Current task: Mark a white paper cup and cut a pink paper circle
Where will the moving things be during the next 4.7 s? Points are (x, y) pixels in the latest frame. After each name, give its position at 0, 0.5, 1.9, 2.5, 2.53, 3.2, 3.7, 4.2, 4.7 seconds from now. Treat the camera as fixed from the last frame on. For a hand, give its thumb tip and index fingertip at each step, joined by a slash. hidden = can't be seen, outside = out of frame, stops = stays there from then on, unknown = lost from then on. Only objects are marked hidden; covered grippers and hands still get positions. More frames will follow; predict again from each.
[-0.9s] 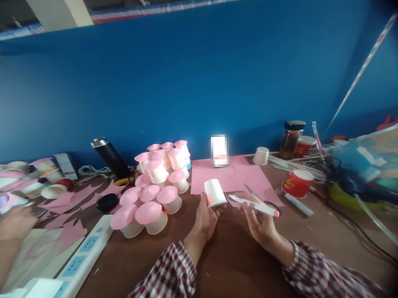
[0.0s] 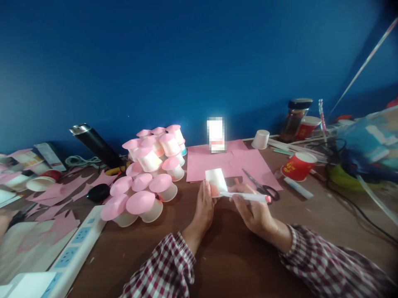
left hand: (213, 184)/(209, 177) (212, 183)/(210, 176) (212, 182)/(215, 179) (214, 184)/(212, 180) (213, 184)/(212, 180) (211, 182)/(213, 178) (211, 182)/(217, 180) (207, 180)/(216, 179) (208, 181)/(220, 183)
right hand: (234, 195)/(230, 194) (235, 195)/(230, 193) (234, 194)/(230, 195) (236, 192)/(232, 193) (237, 192)/(232, 193) (236, 191)/(232, 194) (239, 189)/(235, 192) (237, 191)/(233, 194) (239, 188)/(237, 192)

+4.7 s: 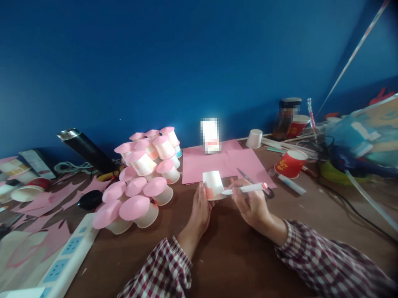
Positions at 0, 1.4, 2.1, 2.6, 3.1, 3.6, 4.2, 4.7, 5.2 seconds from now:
left hand: (202, 182)/(215, 184) (201, 183)/(217, 185) (213, 185)/(214, 181) stops

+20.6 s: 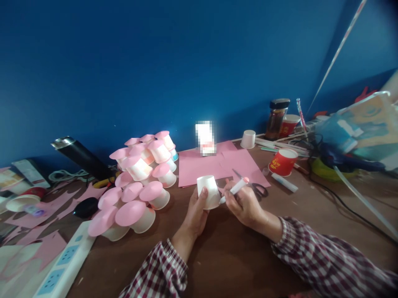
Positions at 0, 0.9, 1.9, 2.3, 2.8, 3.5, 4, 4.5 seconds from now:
white paper cup: (209, 192) (210, 193) (210, 194) (209, 194) (209, 194) (209, 193) (204, 190) (200, 183)
left hand: (205, 187)/(215, 185) (206, 186)/(216, 185) (204, 186)/(217, 185) (202, 186)/(215, 186) (203, 186)/(215, 186) (201, 186)/(214, 186) (193, 183)/(208, 182) (192, 183)/(204, 177)
right hand: (225, 192)/(225, 197) (228, 191)/(228, 197) (229, 190)/(228, 196) (226, 190)/(227, 196) (227, 190)/(226, 195) (227, 189)/(228, 196) (228, 185)/(223, 178) (223, 191)/(215, 181)

